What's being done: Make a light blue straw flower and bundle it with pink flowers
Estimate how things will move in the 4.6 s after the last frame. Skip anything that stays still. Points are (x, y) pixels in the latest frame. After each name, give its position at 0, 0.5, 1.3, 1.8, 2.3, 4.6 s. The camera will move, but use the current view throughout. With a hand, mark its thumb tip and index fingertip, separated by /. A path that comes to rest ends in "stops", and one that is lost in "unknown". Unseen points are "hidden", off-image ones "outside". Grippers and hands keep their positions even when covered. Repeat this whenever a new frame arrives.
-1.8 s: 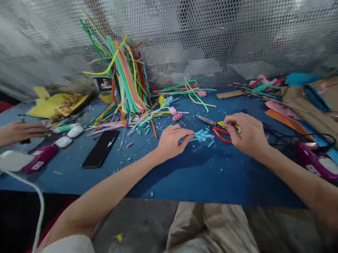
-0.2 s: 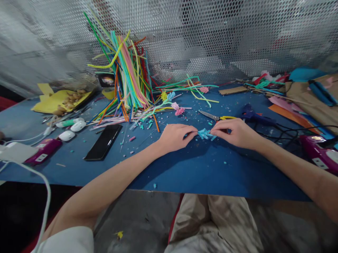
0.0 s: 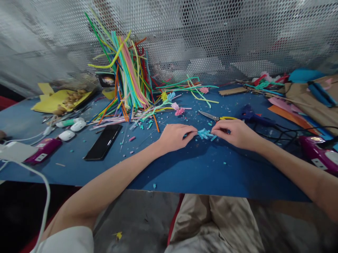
light blue straw flower: (204, 134) (202, 125) (205, 127) (205, 127) (204, 125) (209, 123)
right hand: (214, 133)/(214, 134) (225, 115)/(224, 120) (213, 129)/(211, 129) (214, 129)/(212, 130) (233, 114)/(235, 106) (221, 124)/(219, 127)

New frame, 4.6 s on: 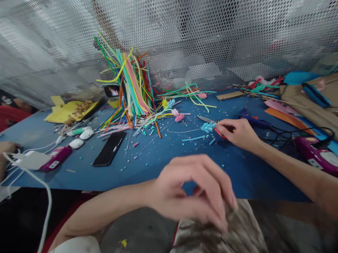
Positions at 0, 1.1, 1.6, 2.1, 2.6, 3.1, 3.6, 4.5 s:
light blue straw flower: (208, 127) (208, 127) (207, 130) (207, 132) (207, 135) (208, 138) (208, 139) (204, 127)
right hand: (218, 128)/(217, 131) (220, 128)/(218, 131) (218, 131)/(217, 137) (218, 134)/(223, 141) (219, 136)/(214, 134) (220, 139)/(214, 142) (219, 138)/(215, 141) (228, 123)/(229, 120)

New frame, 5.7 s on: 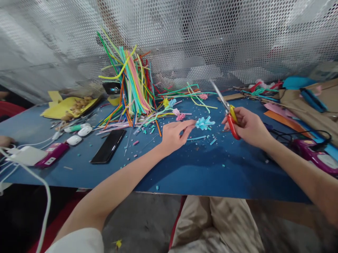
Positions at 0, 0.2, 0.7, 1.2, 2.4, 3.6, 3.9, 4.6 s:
scissors with red and yellow handles: (228, 117) (230, 115) (236, 127) (228, 132) (225, 132) (230, 126) (220, 120) (212, 126)

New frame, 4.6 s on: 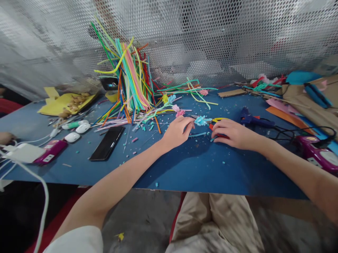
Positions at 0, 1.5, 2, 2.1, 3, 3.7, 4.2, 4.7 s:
light blue straw flower: (201, 121) (202, 126) (203, 126) (203, 126) (206, 129) stops
left hand: (192, 124)/(196, 125) (195, 128)/(201, 120) (196, 128)/(201, 121) (196, 128)/(201, 121) (199, 131)/(203, 124) stops
right hand: (215, 140)/(213, 139) (226, 122)/(221, 123) (225, 127)/(222, 128) (223, 130)/(221, 131) (219, 133)/(216, 133) (218, 130)/(220, 131) (219, 129)/(222, 132) (223, 128)/(225, 128)

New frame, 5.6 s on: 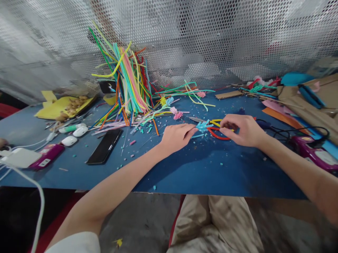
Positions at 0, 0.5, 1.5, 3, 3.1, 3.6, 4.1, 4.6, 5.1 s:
scissors with red and yellow handles: (210, 124) (210, 124) (210, 124) (228, 126) (226, 130) (225, 132) stops
right hand: (225, 129)/(224, 131) (216, 130)/(214, 128) (218, 129)/(216, 130) (227, 136)/(225, 133) (223, 141)/(226, 135) (221, 144)/(227, 137) stops

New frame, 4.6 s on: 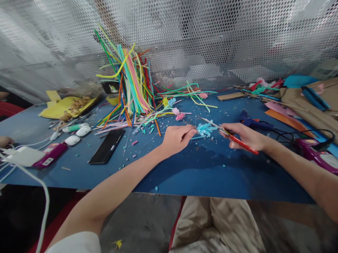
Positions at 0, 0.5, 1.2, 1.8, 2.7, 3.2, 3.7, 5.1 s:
scissors with red and yellow handles: (229, 135) (228, 135) (228, 135) (222, 119) (215, 129) stops
light blue straw flower: (205, 129) (205, 130) (206, 131) (208, 130) (208, 131) (208, 130) (207, 128) (214, 146)
left hand: (196, 131)/(195, 134) (196, 131)/(196, 134) (196, 132)/(197, 133) (200, 134)/(200, 129) (201, 135)/(201, 131) (200, 134)/(201, 130) (198, 130)/(200, 127) (205, 145)/(202, 144)
right hand: (226, 147)/(229, 139) (224, 147)/(231, 139) (222, 144)/(235, 140) (222, 127)/(229, 128) (218, 132)/(217, 133) (222, 132)/(219, 131) (237, 131)/(242, 136) (223, 121)/(219, 123)

